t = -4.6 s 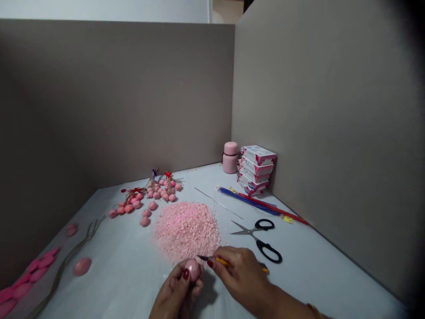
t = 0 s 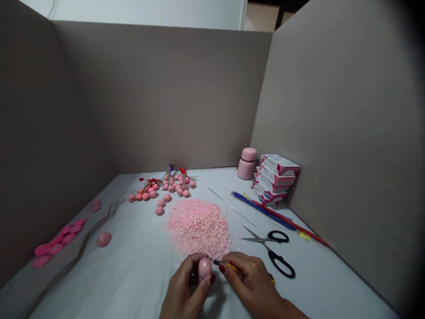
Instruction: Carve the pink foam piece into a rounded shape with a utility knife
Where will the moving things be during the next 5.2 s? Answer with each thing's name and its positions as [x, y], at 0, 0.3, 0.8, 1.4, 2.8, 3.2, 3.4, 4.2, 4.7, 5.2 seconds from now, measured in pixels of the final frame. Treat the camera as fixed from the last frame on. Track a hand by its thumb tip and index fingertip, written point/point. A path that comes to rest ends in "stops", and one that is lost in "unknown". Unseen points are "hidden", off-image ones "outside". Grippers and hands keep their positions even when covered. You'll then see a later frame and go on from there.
yellow utility knife: [234, 269] [234, 269] [232, 273] [232, 271] [231, 270] [237, 260] [231, 272] [231, 269] [228, 278] [227, 281]
left hand: [211, 271]/[210, 264] [211, 273]/[210, 270] [210, 270]/[212, 261] [210, 272]/[210, 263] [209, 270]/[209, 265] [212, 270]/[212, 273] [210, 267]/[209, 271] [210, 272]/[207, 282] [208, 277]/[206, 283] [204, 277]/[202, 282]
right hand: [221, 263]/[225, 280] [221, 265]/[224, 281] [221, 271]/[222, 283] [222, 269]/[222, 279] [220, 268]/[223, 283] [225, 256]/[228, 272] [221, 265]/[224, 279] [221, 265]/[224, 280] [217, 278]/[219, 289] [217, 279]/[219, 291]

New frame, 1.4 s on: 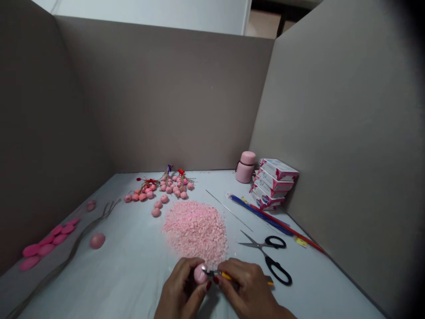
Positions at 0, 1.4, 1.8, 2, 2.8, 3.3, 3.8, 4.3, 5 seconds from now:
rounded pink foam piece: [201, 274] [200, 272] [204, 275] [200, 272] [201, 278] [201, 280] [198, 279] [202, 284] [199, 276]
yellow utility knife: [228, 276] [228, 276] [233, 266] [228, 278] [228, 275] [224, 284] [224, 287] [233, 269] [225, 282]
left hand: [206, 278]/[206, 268] [205, 276]/[206, 270] [208, 276]/[208, 278] [206, 273]/[205, 277] [206, 278]/[203, 288] [204, 283]/[201, 290] [200, 283]/[198, 288] [205, 280]/[201, 291] [203, 274]/[201, 285]
right hand: [219, 274]/[218, 285] [217, 274]/[219, 289] [221, 261]/[224, 277] [217, 271]/[220, 286] [217, 271]/[220, 286] [213, 285]/[215, 296] [213, 286]/[215, 298] [219, 266]/[223, 283] [214, 280]/[215, 295]

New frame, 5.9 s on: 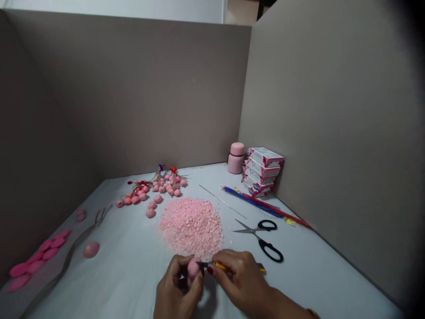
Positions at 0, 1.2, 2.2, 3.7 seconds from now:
yellow utility knife: [223, 267] [221, 268] [228, 254] [222, 269]
right hand: [211, 263]/[214, 277] [211, 267]/[213, 279] [215, 247]/[221, 264] [211, 265]/[216, 278]

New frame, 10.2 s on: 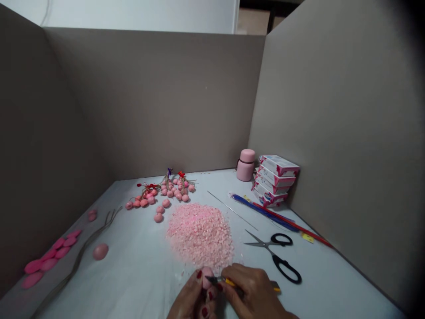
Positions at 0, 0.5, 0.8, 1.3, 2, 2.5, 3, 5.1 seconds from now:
yellow utility knife: [232, 283] [236, 274] [232, 285] [233, 278] [232, 284] [241, 268] [234, 285] [239, 272]
left hand: [205, 273]/[208, 281] [209, 274]/[209, 289] [207, 274]/[208, 284] [208, 275]/[209, 289] [206, 274]/[210, 279] [210, 276]/[215, 282] [209, 276]/[211, 285] unknown
right hand: [222, 280]/[226, 295] [225, 268]/[226, 282] [223, 282]/[224, 293] [225, 269]/[227, 283] [222, 282]/[225, 293] [228, 262]/[233, 280] [223, 283]/[225, 296] [225, 266]/[231, 283]

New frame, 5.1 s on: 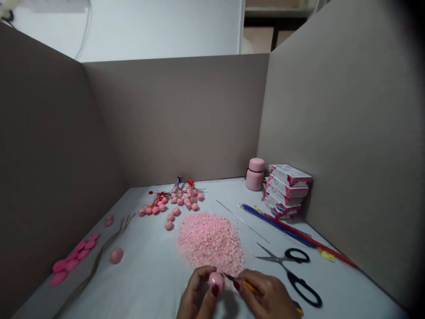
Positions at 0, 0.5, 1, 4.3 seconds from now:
rounded pink foam piece: hidden hidden [230, 307] [220, 290]
right hand: [236, 279]/[242, 298] [239, 271]/[244, 290] [240, 270]/[246, 291] [237, 281]/[238, 298]

